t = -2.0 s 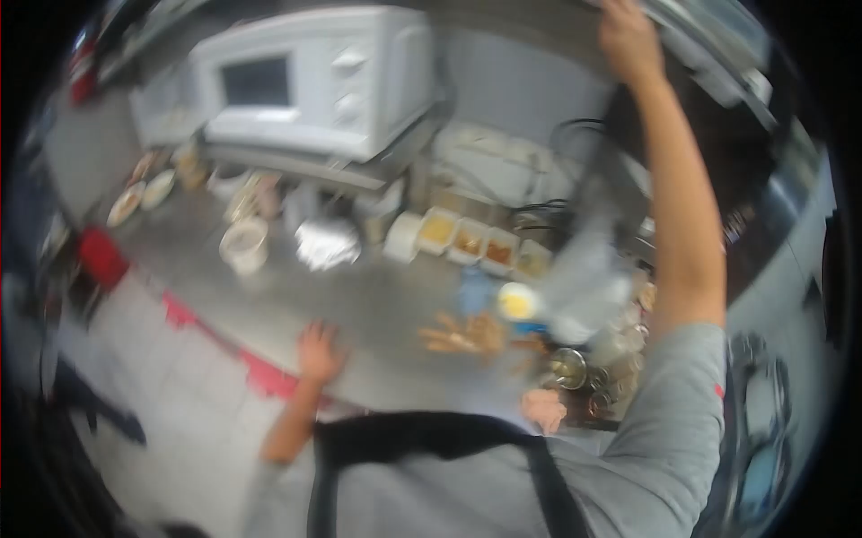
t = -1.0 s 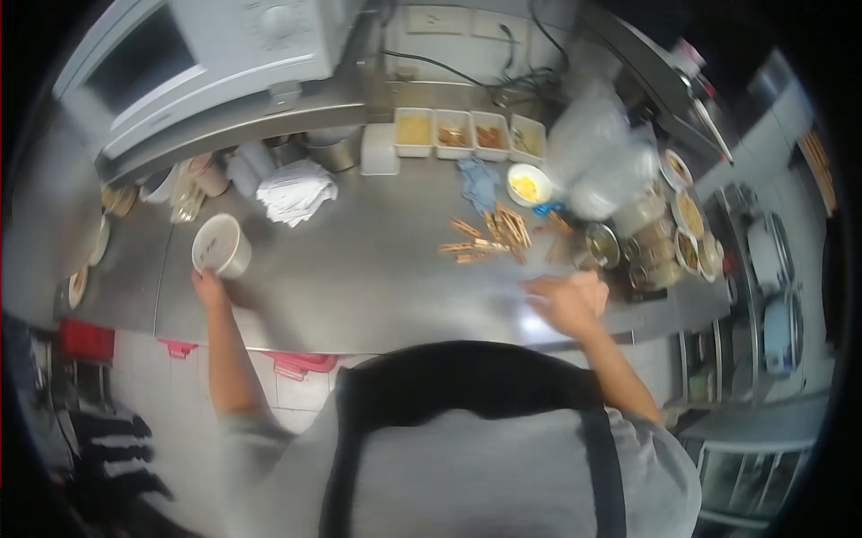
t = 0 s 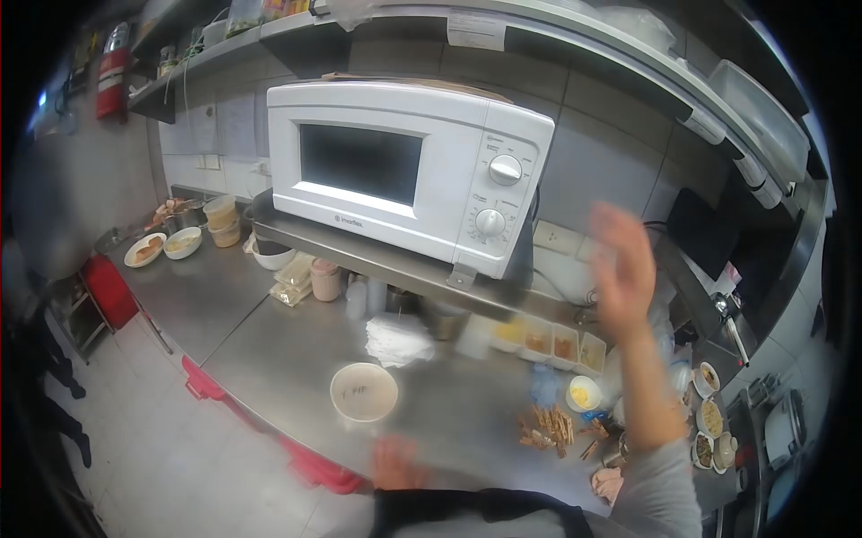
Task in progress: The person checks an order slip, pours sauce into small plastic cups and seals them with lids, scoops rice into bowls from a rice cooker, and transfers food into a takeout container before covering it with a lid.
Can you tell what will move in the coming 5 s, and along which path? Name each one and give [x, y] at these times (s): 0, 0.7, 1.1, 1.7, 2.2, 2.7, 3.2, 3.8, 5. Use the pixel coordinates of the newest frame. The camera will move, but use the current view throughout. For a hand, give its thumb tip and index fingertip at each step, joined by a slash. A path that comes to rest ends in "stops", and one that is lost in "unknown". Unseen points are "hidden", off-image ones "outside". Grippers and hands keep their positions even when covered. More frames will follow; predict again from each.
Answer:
right hand: [594, 256]/[593, 227] [505, 47]/[494, 32] [503, 45]/[494, 31] [502, 47]/[493, 31] [501, 49]/[493, 31] stops

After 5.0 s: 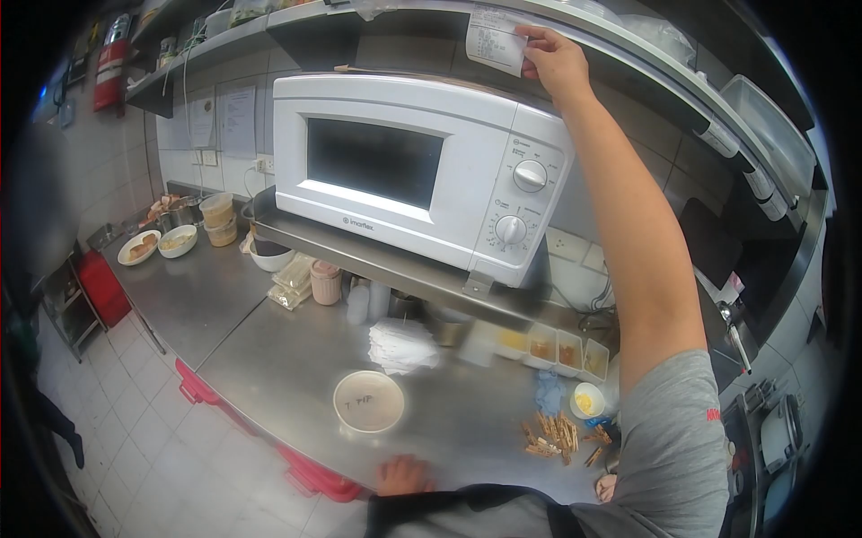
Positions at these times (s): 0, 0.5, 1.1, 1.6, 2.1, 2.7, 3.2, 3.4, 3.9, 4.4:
right hand: [530, 55]/[517, 32] [529, 55]/[518, 31] [528, 54]/[517, 31] [528, 54]/[517, 31] [529, 54]/[516, 31] [529, 55]/[516, 31] [548, 41]/[538, 25] [523, 203]/[516, 189] [719, 459]/[727, 450] [711, 433]/[713, 430]

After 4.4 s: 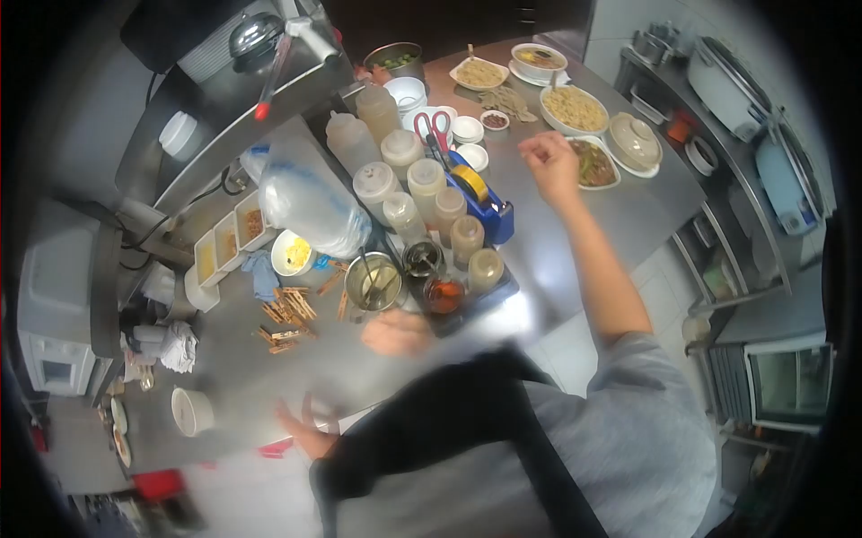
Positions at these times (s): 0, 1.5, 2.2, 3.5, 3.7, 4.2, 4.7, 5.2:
small clear sauce cup with hinged lid: hidden hidden hidden [165, 446] [173, 459] [169, 450] [210, 405] [238, 421]
small clear sauce cup with hinged lid: hidden hidden hidden hidden hidden hidden [237, 389] [276, 363]
left hand: [325, 417]/[290, 396] [142, 374]/[131, 367] [115, 342]/[110, 332] [165, 451]/[162, 439] [172, 462]/[170, 453] [167, 454]/[167, 443] [218, 413]/[208, 393] [244, 421]/[234, 410]
right hand: [525, 153]/[523, 146] [286, 385]/[277, 367] [277, 384]/[273, 378] [110, 362]/[110, 357] [110, 353]/[110, 349] [123, 339]/[123, 336] [210, 398]/[214, 404] [232, 361]/[239, 353]

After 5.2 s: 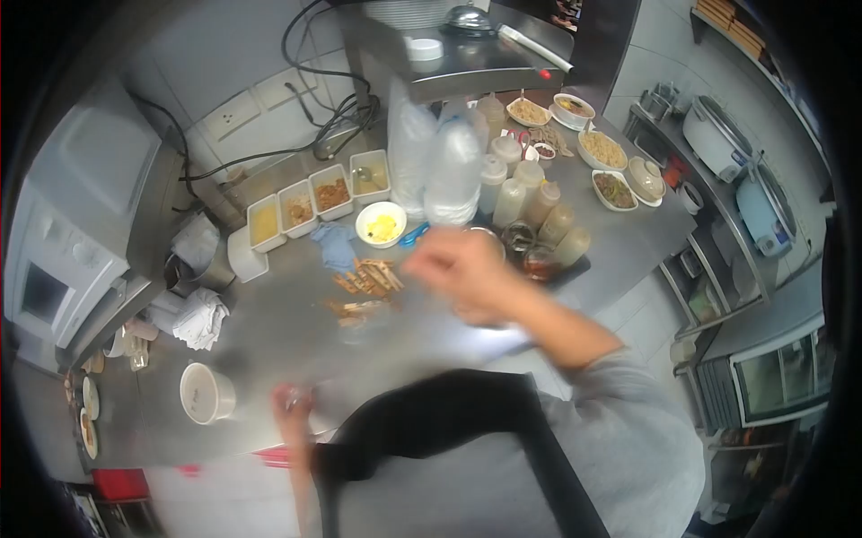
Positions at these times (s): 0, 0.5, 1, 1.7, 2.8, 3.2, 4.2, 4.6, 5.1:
small clear sauce cup with hinged lid: [295, 398] [349, 440] [374, 394] [339, 376] [315, 365] [291, 362] stops
small clear sauce cup with hinged lid: [353, 332] [353, 332] [353, 332] [353, 332] [353, 332] [353, 332] [348, 346] [362, 339] [374, 310]
squeeze bottle of orange-red sauce: hidden hidden [651, 99] [364, 316] [376, 350] [417, 300] [410, 288] [435, 290] [517, 287]
left hand: [305, 397]/[290, 385] [360, 424]/[359, 426] [400, 389]/[383, 380] [345, 395]/[299, 375] [315, 384]/[272, 364] [299, 369]/[265, 353] [359, 355]/[325, 321] [373, 347]/[338, 313] [394, 316]/[337, 279]
right hand: [414, 269]/[419, 263] [461, 138]/[467, 99] [649, 97]/[650, 71] [348, 345]/[316, 351] [371, 380]/[338, 338] [402, 333]/[377, 278] [390, 310]/[364, 303] [410, 306]/[388, 298] [516, 296]/[510, 253]

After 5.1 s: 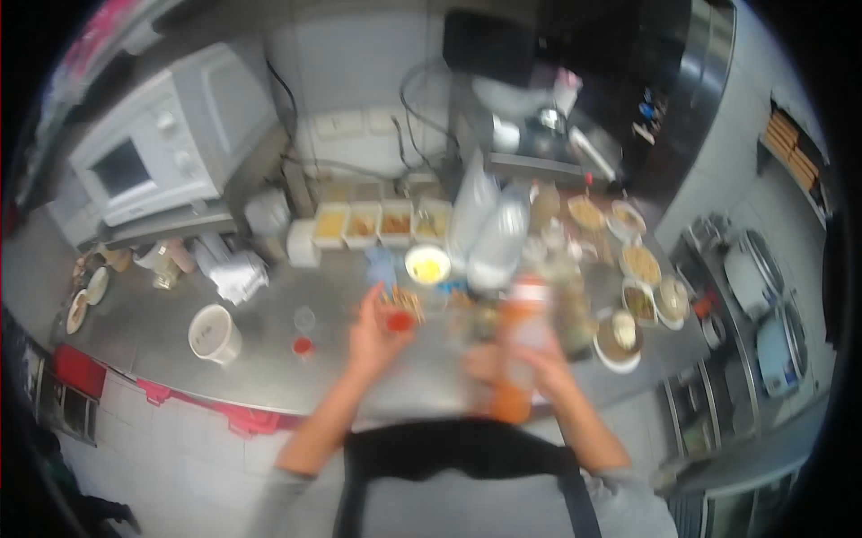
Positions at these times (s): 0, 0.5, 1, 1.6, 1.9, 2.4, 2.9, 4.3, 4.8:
small clear sauce cup with hinged lid: [399, 321] [380, 362] [368, 356] [360, 378] [367, 379] stops
squeeze bottle of orange-red sauce: [520, 350] [559, 204] hidden hidden hidden hidden [531, 216] stops
white plate with bamboo steamer of buns: [618, 340] [618, 340] [618, 340] [618, 340] [618, 340] [618, 340] [618, 340] [618, 340] [612, 363]
wooden clothespin: hidden hidden hidden hidden hidden hidden [390, 355] [645, 337] [645, 337]
left hand: [412, 333]/[380, 285] [395, 371]/[353, 333] [381, 364]/[338, 320] [373, 389]/[353, 353] [363, 373]/[362, 364] [367, 375]/[363, 368] [353, 373]/[345, 357] [402, 393]/[382, 380] [404, 393]/[386, 378]
right hand: [515, 351]/[523, 318] [566, 194]/[578, 186] [525, 267]/[525, 260] [369, 378]/[366, 369] [369, 378]/[371, 366] [369, 379]/[372, 372] [394, 356]/[392, 351] [648, 348]/[644, 354] [634, 371]/[634, 358]

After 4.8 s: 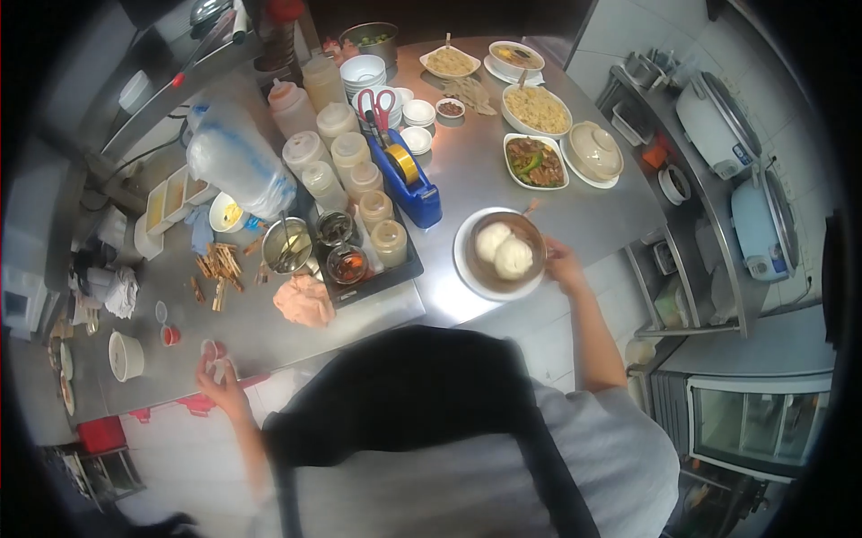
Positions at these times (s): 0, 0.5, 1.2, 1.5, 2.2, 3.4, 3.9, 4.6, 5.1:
white plate with bamboo steamer of buns: [500, 253] [485, 238] [489, 246] stops
clear plastic bag: hidden hidden hidden hidden hidden hidden [148, 179] [109, 330] [129, 365]
left hand: [225, 363]/[204, 355] [213, 370]/[189, 366] [171, 342]/[144, 332] [172, 354]/[146, 336] [176, 343]/[172, 336] [191, 350]/[179, 334] [166, 371]/[138, 354] [147, 401]/[108, 402] [146, 389]/[139, 384]
right hand: [538, 259]/[537, 240] [534, 201]/[527, 196] [170, 308]/[174, 318] [165, 328]/[171, 328] [175, 340]/[174, 331] [97, 223]/[103, 214] [138, 154]/[148, 142] [91, 281]/[85, 283] [147, 381]/[131, 348]

